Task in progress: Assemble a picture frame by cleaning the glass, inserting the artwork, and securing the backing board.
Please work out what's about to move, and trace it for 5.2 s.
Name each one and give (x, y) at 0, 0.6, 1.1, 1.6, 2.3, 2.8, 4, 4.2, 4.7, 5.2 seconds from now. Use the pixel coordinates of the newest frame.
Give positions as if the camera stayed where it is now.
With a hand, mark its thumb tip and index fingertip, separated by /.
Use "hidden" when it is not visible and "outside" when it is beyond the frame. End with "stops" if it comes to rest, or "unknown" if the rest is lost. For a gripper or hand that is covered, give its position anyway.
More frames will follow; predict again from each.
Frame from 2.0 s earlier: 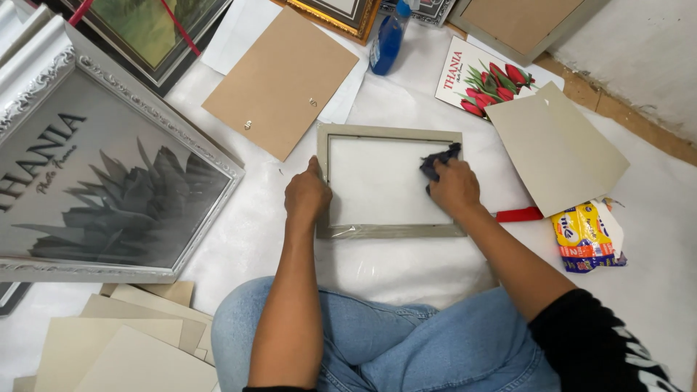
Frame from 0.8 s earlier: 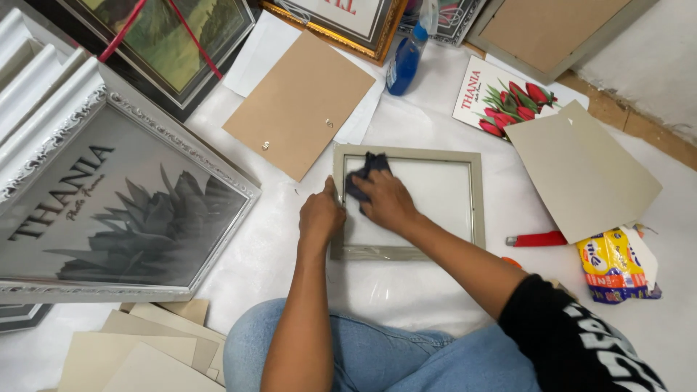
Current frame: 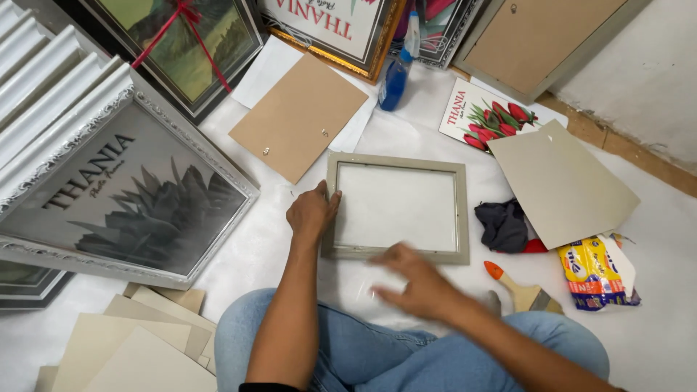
brown backing board: (298, 118) (298, 118) (298, 118) (288, 121) (290, 114) (292, 105) (267, 123) stops
white artwork sheet: (353, 127) (353, 127) (353, 127) (353, 127) (353, 127) (337, 126) (396, 203) (386, 211) stops
left hand: (337, 194)/(324, 189) (289, 178)/(295, 185) (273, 177)/(261, 180) (267, 176)/(269, 182) (285, 164)/(285, 166) (291, 159)/(292, 163) (318, 189)/(311, 176) (335, 198)/(327, 180) (341, 223)/(335, 191) (335, 219)/(326, 187)

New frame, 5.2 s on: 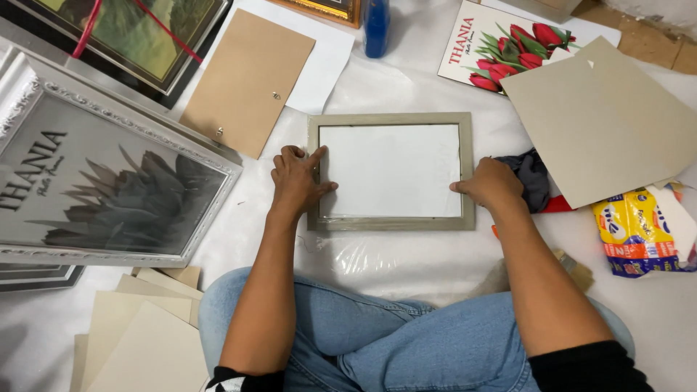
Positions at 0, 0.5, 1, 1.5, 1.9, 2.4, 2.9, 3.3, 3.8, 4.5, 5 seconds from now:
white artwork sheet: (390, 171) (404, 184) stops
clear plastic film: (363, 259) (363, 259) (366, 255) (376, 224) (403, 187) (399, 166) (393, 168) (380, 186) stops
left hand: (336, 186)/(324, 151) (387, 252)/(380, 233) (386, 277)/(388, 264) (388, 243)/(382, 236) (401, 130)/(395, 115) (403, 216)/(385, 182) (388, 182)/(366, 147) (336, 184)/(312, 186) (340, 192)/(304, 185) (406, 216)/(388, 171) (405, 216)/(388, 170)
right hand: (459, 187)/(483, 177) (459, 164)/(474, 164) (459, 165)/(468, 159) (459, 161)/(466, 154) (469, 154)/(471, 149) (423, 204)/(419, 182) (430, 178)/(437, 148) (451, 174)/(481, 153) (459, 183)/(488, 162) (416, 212)/(426, 169) (416, 210)/(424, 166)

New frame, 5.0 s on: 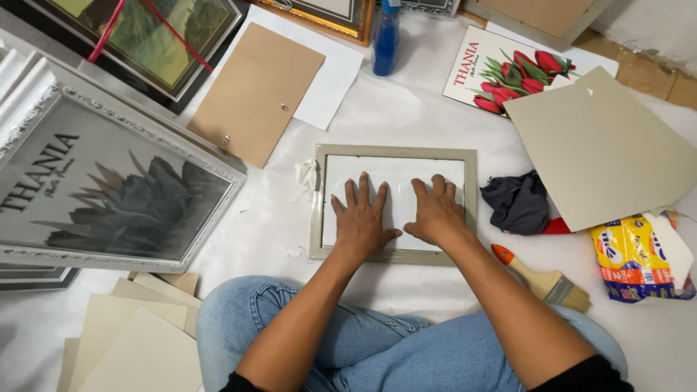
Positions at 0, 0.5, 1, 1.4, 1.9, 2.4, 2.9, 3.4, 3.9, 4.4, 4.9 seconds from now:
brown backing board: (257, 95) (257, 95) (252, 89) (257, 82) (305, 119) (395, 212) (397, 226) (398, 224) (400, 224) (394, 208) (392, 202)
left hand: (399, 233)/(384, 185) (280, 152)/(254, 158) (250, 137)/(253, 145) (256, 139)/(246, 138) (220, 204)/(222, 189) (314, 255)/(319, 240) (319, 266)/(324, 260) (355, 293)/(365, 242) (354, 276)/(368, 243) (350, 258)/(364, 227) (350, 254)/(362, 223)
right hand: (410, 227)/(419, 183) (406, 229)/(413, 181) (400, 226)/(412, 181) (399, 219)/(416, 176) (430, 184)/(436, 172) (457, 226)/(464, 219) (462, 243)/(473, 237) (449, 238)/(472, 220) (488, 201)/(510, 168) (456, 220)/(469, 194) (445, 262)/(452, 199)

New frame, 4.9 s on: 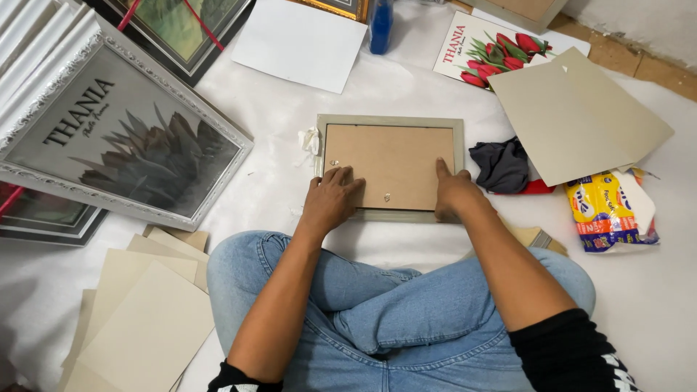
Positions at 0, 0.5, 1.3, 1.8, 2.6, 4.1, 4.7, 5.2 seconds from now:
left hand: (351, 210)/(362, 182) (334, 210)/(324, 171) (343, 210)/(331, 174) (343, 206)/(331, 173) (340, 201)/(329, 169) (351, 202)/(327, 166) (360, 211)/(341, 166) (413, 245)/(420, 220)
right hand: (436, 219)/(443, 163) (435, 213)/(441, 163) (442, 211)/(448, 173) (440, 205)/(446, 175) (457, 194)/(454, 190) (443, 204)/(461, 178) (442, 203)/(458, 186) (449, 184)/(460, 193)

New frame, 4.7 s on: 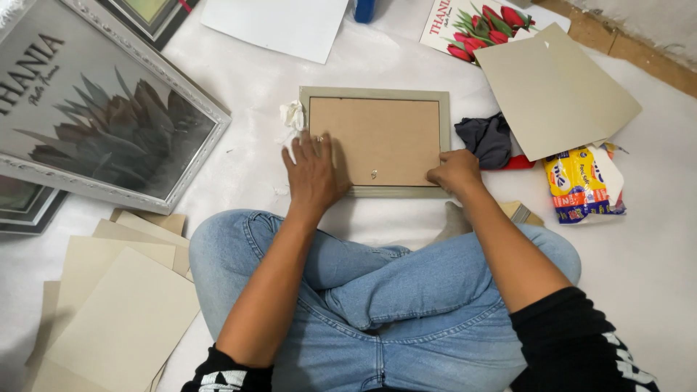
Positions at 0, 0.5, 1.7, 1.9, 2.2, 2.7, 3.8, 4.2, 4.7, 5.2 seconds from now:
brown backing board: (375, 142) (383, 136) (460, 52) (461, 51) (463, 50) (424, 70) (379, 165) (378, 169) (378, 161) (378, 156)
left hand: (346, 185)/(325, 138) (402, 220)/(409, 195) (420, 204)/(417, 191) (419, 206)/(415, 193) (423, 195)/(412, 192) (411, 202)/(394, 175) (310, 182)/(302, 171) (316, 182)/(302, 170) (349, 210)/(351, 174) (341, 195)/(347, 175)
right hand: (430, 177)/(445, 159) (438, 157)/(448, 167) (516, 93)/(497, 93) (518, 93)/(498, 91) (518, 92)/(499, 89) (482, 103)/(472, 103) (440, 180)/(450, 185) (436, 182)/(449, 186) (434, 174)/(454, 180) (427, 195)/(456, 182)

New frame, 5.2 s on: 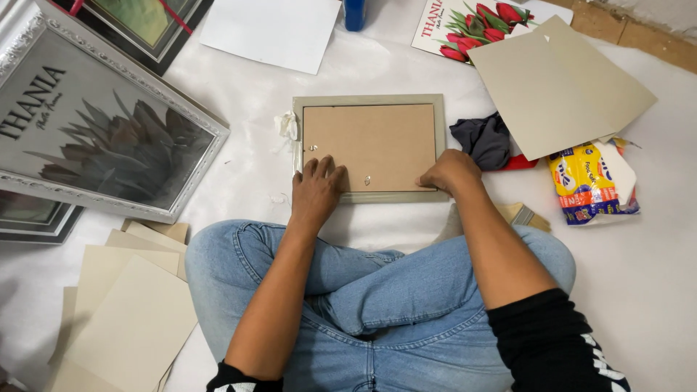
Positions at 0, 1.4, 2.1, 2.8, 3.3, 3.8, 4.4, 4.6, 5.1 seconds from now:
brown backing board: (369, 148) (366, 146) (362, 149) (361, 143) (365, 146) (366, 147) (377, 136) (364, 116) (453, 20)
left hand: (338, 187)/(342, 168) (367, 186)/(370, 163) (385, 191)/(394, 169) (385, 188)/(393, 169) (306, 166)/(301, 158) (298, 168)/(289, 168) (294, 141)/(289, 158) (287, 121)/(288, 128) (363, 193)/(356, 167)
right hand: (417, 182)/(446, 169) (419, 187)/(437, 156) (419, 184)/(437, 152) (432, 187)/(438, 196) (428, 164)/(439, 163) (425, 156)/(438, 162) (433, 138)/(435, 136) (429, 121)/(429, 120) (500, 69)/(500, 67)

